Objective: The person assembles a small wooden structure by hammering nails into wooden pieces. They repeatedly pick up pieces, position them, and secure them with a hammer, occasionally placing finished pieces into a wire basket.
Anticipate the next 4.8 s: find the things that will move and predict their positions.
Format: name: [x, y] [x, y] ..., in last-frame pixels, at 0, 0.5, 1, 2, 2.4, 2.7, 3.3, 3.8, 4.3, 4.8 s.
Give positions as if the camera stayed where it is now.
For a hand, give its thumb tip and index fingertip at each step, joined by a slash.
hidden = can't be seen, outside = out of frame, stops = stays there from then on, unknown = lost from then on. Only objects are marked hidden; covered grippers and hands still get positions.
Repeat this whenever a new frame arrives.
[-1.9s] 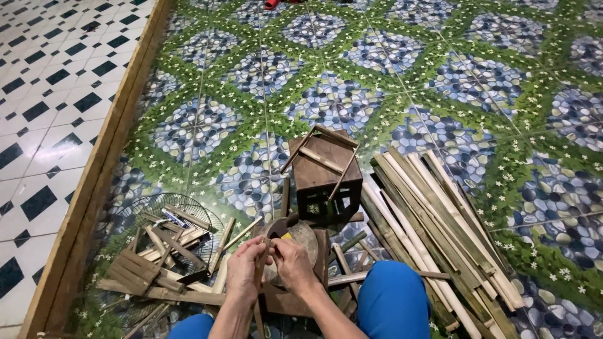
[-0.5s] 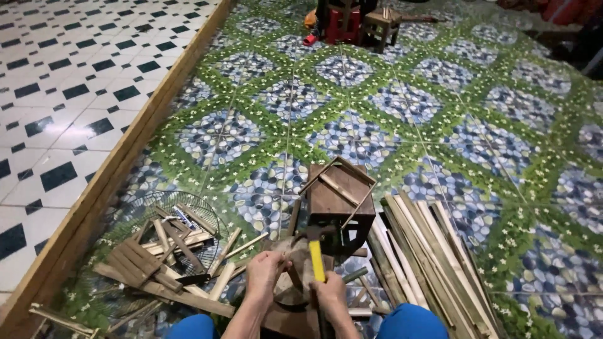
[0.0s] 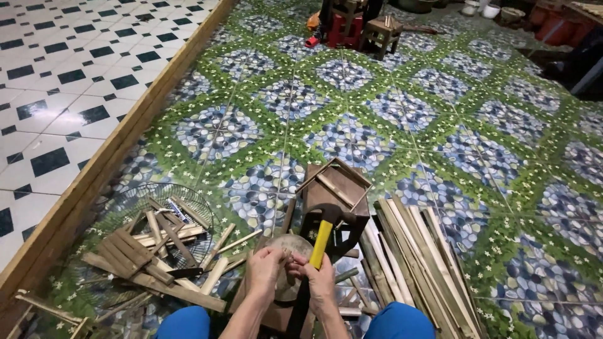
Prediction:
yellow-handled claw hammer: [320, 245] [323, 244] [323, 243] [329, 259] [326, 266] [334, 250] [325, 267] [334, 265] [330, 262] [326, 271]
flat bamboo slat: [272, 273] [278, 275] [281, 273] [278, 279] [284, 278] [284, 274] [290, 273] [290, 269] [287, 269] [268, 274]
left hand: [282, 253]/[285, 254] [291, 261]/[294, 256] [296, 260]/[296, 257] [279, 249]/[288, 252] [293, 257]/[299, 259] [289, 256]/[291, 250] [296, 253]/[303, 257] [304, 251]/[297, 256] [293, 258]/[299, 248] [281, 259]/[280, 267]
right hand: [302, 266]/[307, 253] [309, 270]/[310, 257] [314, 269]/[312, 257] [335, 284]/[329, 274] [334, 291]/[331, 290] [339, 277]/[338, 276] [332, 291]/[332, 291] [338, 288]/[336, 284] [337, 286]/[332, 272] [326, 291]/[329, 281]

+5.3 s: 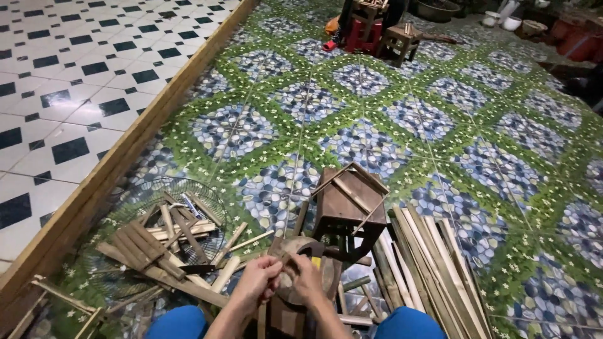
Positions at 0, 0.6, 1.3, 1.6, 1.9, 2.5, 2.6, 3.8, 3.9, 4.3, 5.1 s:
yellow-handled claw hammer: [316, 265] [316, 265] [316, 265] [316, 265] [316, 265] [316, 265] [316, 265] [316, 265] [316, 265] [321, 269] [348, 259]
flat bamboo slat: [266, 282] [281, 295] [284, 279] [281, 275] [282, 274] [281, 271] [280, 271] [276, 280] [276, 280] [277, 274] [271, 284]
dark bamboo slat: [291, 272] [326, 290] [322, 287] [311, 301] [308, 299] [296, 275] [295, 273] [294, 275] [293, 276] [301, 270] [290, 281]
left hand: [278, 264]/[279, 273] [293, 280]/[296, 286] [293, 265]/[299, 259] [292, 259]/[299, 256] [294, 256]/[299, 259] [292, 253]/[294, 247] [290, 253]/[292, 247] [290, 256]/[293, 252] [290, 255]/[293, 252] [290, 253]/[293, 253] [286, 261]/[289, 265]
right hand: [286, 271]/[287, 256] [311, 268]/[311, 269] [315, 259]/[310, 263] [306, 272]/[306, 264] [302, 260]/[296, 269] [294, 260]/[289, 263] [296, 268]/[292, 255] [296, 268]/[293, 265] [294, 273]/[292, 265] [318, 285]/[322, 271] [340, 279]/[337, 273]

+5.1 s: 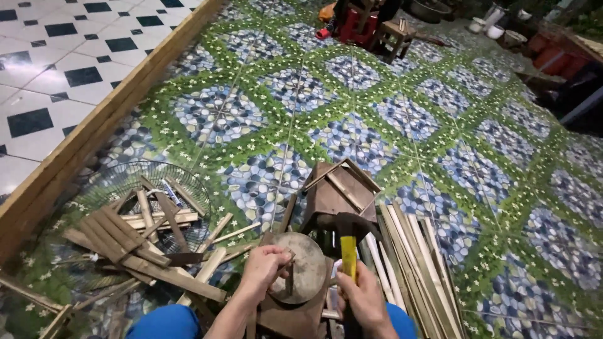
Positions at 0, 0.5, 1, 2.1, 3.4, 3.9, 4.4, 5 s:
yellow-handled claw hammer: [349, 257] [334, 272] [343, 276] [327, 264] [338, 287] [320, 289] [342, 290] [342, 277]
flat bamboo slat: [269, 280] [253, 290] [256, 292] [236, 301] [240, 297] [227, 298] [244, 290] [252, 287]
dark bamboo slat: [289, 277] [290, 277] [296, 281] [302, 295] hidden hidden hidden hidden
left hand: [286, 256]/[288, 261] [290, 264]/[295, 265] [294, 266]/[300, 264] [306, 276]/[307, 278] [307, 275]/[307, 278] [297, 280]/[297, 281] [295, 278]/[294, 278] [290, 269]/[291, 273]
right hand: [341, 277]/[337, 271] [335, 290]/[333, 275] [338, 295]/[341, 278] [319, 283]/[319, 271] [340, 313]/[335, 305] [319, 315]/[316, 306] [337, 308]/[341, 312] [340, 297]/[338, 292]

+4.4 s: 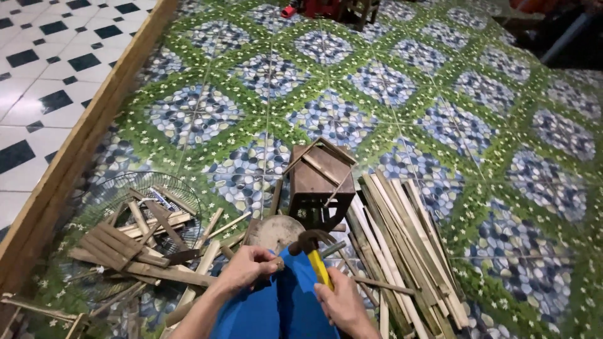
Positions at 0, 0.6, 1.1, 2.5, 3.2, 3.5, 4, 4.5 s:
yellow-handled claw hammer: [320, 270] [317, 258] [320, 260] [319, 267] [318, 279] [319, 281] [333, 276] [318, 283]
flat bamboo slat: [226, 285] [236, 281] [240, 279] [222, 276] [219, 276] [220, 278] stops
right hand: [318, 288]/[321, 291] [316, 277]/[315, 272] [316, 277]/[317, 272] [320, 282]/[322, 287] [320, 298]/[322, 292] [324, 302]/[325, 292] [332, 296]/[333, 279] [323, 307]/[325, 294]

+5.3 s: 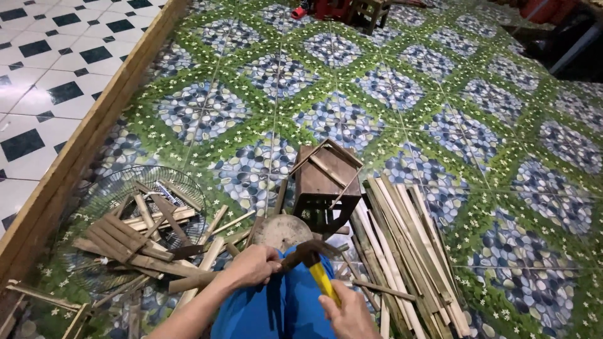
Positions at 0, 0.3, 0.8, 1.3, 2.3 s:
yellow-handled claw hammer: [323, 282] [323, 276] [321, 278] [329, 269] [330, 281]
flat bamboo slat: [220, 278] [222, 279] [221, 282] [225, 280] [237, 287]
right hand: [324, 300]/[323, 297] [325, 294]/[326, 286] [324, 297]/[325, 289] [328, 290]/[326, 276] [329, 297]/[325, 290]

